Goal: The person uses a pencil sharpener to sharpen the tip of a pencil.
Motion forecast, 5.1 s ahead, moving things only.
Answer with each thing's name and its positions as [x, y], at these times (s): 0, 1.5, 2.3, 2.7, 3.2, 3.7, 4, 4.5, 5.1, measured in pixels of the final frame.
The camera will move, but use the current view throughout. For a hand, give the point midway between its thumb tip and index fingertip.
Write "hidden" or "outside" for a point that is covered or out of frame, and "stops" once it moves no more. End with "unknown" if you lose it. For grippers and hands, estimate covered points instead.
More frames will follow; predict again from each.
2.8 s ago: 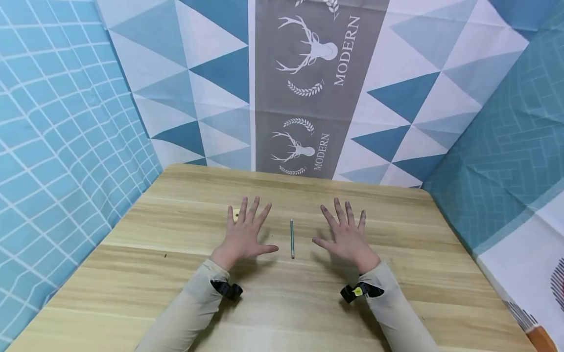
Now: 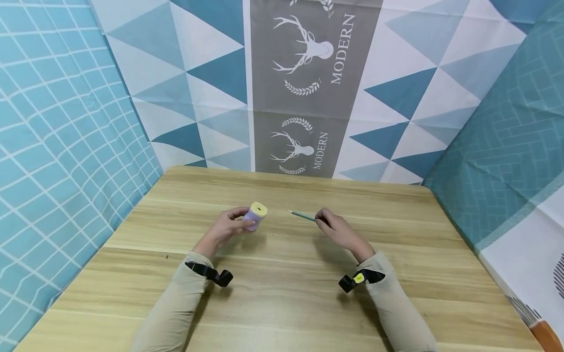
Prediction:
purple and yellow pencil sharpener: [255, 216] [276, 236] stops
green pencil: [311, 219] [304, 234] [301, 237] [300, 234] [303, 238] [301, 234] stops
left hand: [249, 220] [274, 230] stops
right hand: [312, 221] [296, 238] [293, 241] [293, 235] [293, 241] [291, 237] [290, 238] [290, 241] [289, 234]

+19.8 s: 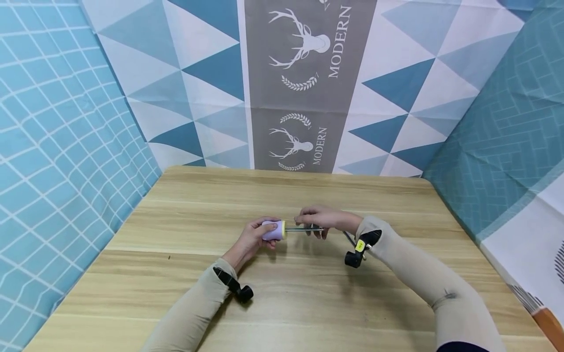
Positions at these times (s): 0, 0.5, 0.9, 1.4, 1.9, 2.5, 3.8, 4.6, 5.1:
right hand: [291, 224] [292, 231] [291, 231] [289, 236] [291, 231] [288, 228] [288, 236] [292, 238] [300, 236]

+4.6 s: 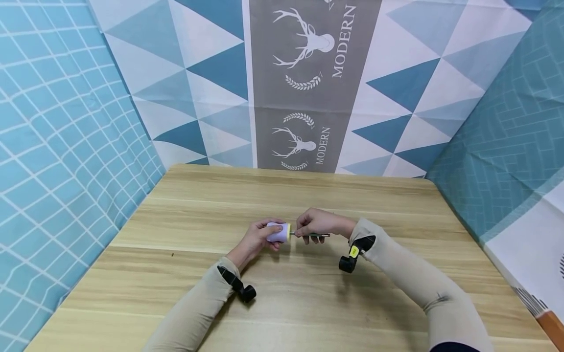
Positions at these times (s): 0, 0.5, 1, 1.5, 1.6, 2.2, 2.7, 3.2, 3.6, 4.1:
green pencil: [307, 234] [314, 231] [320, 232] [330, 229] [333, 228] [351, 217] [367, 216] [373, 225] [371, 229] [371, 231]
right hand: [294, 237] [302, 235] [310, 235] [320, 231] [324, 228] [343, 215] [360, 213] [365, 222] [364, 226] [365, 229]

